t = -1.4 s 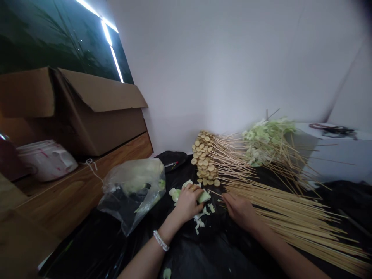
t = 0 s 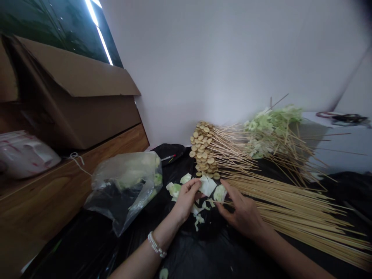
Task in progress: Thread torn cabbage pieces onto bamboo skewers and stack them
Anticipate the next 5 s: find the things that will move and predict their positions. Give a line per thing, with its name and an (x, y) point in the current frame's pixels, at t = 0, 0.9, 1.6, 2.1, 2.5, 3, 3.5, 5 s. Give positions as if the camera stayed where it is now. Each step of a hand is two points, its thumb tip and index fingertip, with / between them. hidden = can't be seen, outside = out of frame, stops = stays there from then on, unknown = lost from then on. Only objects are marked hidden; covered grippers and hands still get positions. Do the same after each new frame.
bamboo skewer: (228, 204) (228, 212) (227, 216) (228, 211) (228, 208) (227, 206) (226, 207) (221, 189)
large pale green cabbage leaf: (212, 188) (213, 190) (217, 195) (214, 191) (207, 188) (214, 194) (210, 192) (204, 182)
left hand: (203, 182)/(205, 182) (208, 186)/(208, 188) (219, 205)/(216, 188) (211, 191)/(210, 193) (207, 186)/(204, 190) (209, 191)/(208, 193) (205, 184)/(202, 185) (205, 184)/(200, 180)
right hand: (219, 201)/(221, 180) (224, 202)/(221, 182) (220, 206)/(218, 186) (220, 202)/(218, 187) (219, 201)/(218, 186) (220, 199)/(222, 202) (219, 201)/(221, 203) (228, 196)/(221, 190)

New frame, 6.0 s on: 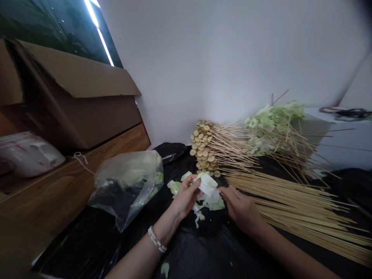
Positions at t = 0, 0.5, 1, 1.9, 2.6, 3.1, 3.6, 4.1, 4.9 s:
large pale green cabbage leaf: (208, 184) (207, 184) (208, 184) (207, 182) (211, 186) (208, 185) (209, 185) (211, 184) (212, 176)
left hand: (202, 179)/(200, 178) (203, 181)/(200, 178) (206, 184)/(200, 178) (199, 177)/(199, 175) (205, 183)/(202, 181) (198, 176)/(197, 179) (201, 178)/(202, 186) (206, 182)/(207, 184) (202, 178)/(203, 177)

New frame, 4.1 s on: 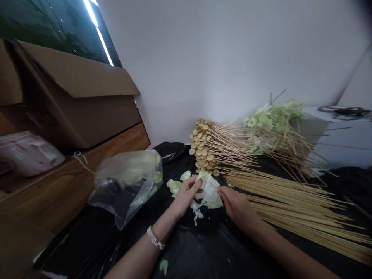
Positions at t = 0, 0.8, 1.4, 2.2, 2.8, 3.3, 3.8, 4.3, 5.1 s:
large pale green cabbage leaf: (209, 184) (210, 176) (212, 176) (205, 186) stops
left hand: (204, 182)/(205, 184) (200, 177)/(201, 176) (208, 192)/(209, 194) (186, 170)/(184, 173) (186, 169)/(192, 172) (188, 173)/(185, 173) (192, 176)/(187, 176) (194, 174)/(193, 178) (187, 171)/(188, 168)
right hand: (222, 194)/(215, 196) (225, 190)/(218, 188) (225, 188)/(220, 186) (222, 194)/(214, 192) (223, 193)/(216, 190) (222, 194)/(215, 191) stops

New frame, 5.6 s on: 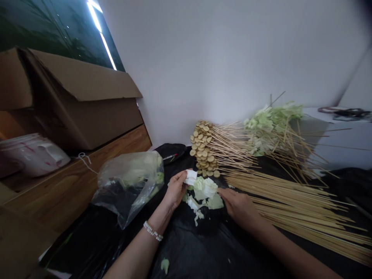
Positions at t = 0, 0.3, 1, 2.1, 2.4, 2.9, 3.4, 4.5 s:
bamboo skewer: (219, 191) (219, 192) (219, 192) (217, 185) (226, 171) (322, 97) (284, 126) hidden
large pale green cabbage leaf: (206, 187) (207, 187) (208, 186) (194, 177) (203, 151) (321, 58) (271, 117) hidden
small white cabbage piece: (191, 177) (192, 177) (195, 177) (183, 171) (191, 142) (323, 39) hidden hidden
left hand: (190, 172)/(193, 171) (189, 171)/(194, 171) (195, 176)/(197, 179) (183, 167)/(184, 169) (180, 166)/(184, 164) (192, 174)/(193, 173) (193, 175)/(195, 176) (195, 177)/(196, 180)
right hand: (224, 196)/(214, 193) (224, 196)/(215, 193) (226, 197)/(216, 193) (230, 192)/(220, 185) (241, 181)/(232, 178) (317, 105)/(310, 107) (281, 129)/(282, 130) (246, 184)/(246, 188)

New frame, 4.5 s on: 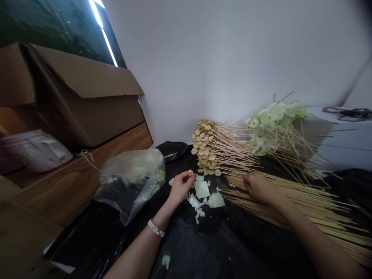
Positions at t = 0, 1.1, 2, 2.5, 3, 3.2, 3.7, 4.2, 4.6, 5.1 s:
bamboo skewer: (243, 179) (227, 181) (216, 187) stops
square white cabbage piece: (202, 189) (196, 179) (198, 181) (196, 178) (198, 178) (202, 181) (202, 181) (203, 182) (204, 182) (200, 178)
left hand: (196, 176)/(197, 178) (198, 177)/(194, 174) (199, 178)/(195, 175) (198, 178)/(189, 174) (201, 180)/(193, 175) (204, 182)/(197, 176) (200, 177)/(198, 177) (203, 180)/(202, 178) (204, 181)/(204, 180) (199, 177)/(197, 175)
right hand: (248, 183)/(247, 187) (234, 185)/(228, 183) (222, 194)/(213, 184) (221, 195)/(212, 184) (222, 194)/(213, 184) (221, 195)/(213, 185) (221, 195)/(213, 185) (221, 195)/(214, 186) (221, 196)/(213, 188) (221, 192)/(216, 189)

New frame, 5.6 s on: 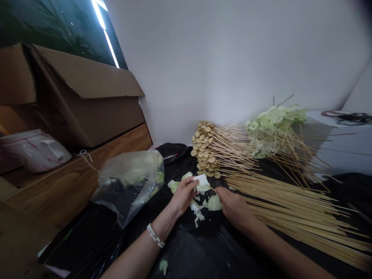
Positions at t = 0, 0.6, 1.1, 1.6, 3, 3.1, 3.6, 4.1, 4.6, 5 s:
bamboo skewer: (217, 191) (216, 188) (216, 189) (225, 180) (220, 186) (219, 187) (218, 189) (219, 190) (219, 187) (223, 183)
square white cabbage piece: (202, 183) (199, 180) (201, 182) (213, 174) (208, 182) (207, 183) (207, 183) (209, 185) (205, 181) (212, 177)
light green cabbage piece: (214, 204) (214, 204) (214, 204) (214, 204) (193, 173) (192, 173) (196, 173) (201, 177) (197, 175) (203, 171)
left hand: (201, 180)/(199, 180) (199, 178)/(197, 179) (201, 180)/(199, 183) (212, 194)/(208, 189) (193, 175)/(190, 172) (193, 175)/(190, 172) (196, 179)/(196, 175) (199, 181)/(200, 177) (195, 178)/(196, 175) (191, 175)/(193, 176)
right hand: (222, 196)/(217, 199) (221, 194)/(216, 196) (223, 196)/(216, 194) (231, 187)/(223, 183) (224, 191)/(218, 188) (224, 192)/(218, 189) (223, 194)/(217, 192) (222, 194)/(218, 197) (222, 193)/(220, 196) (228, 188)/(224, 192)

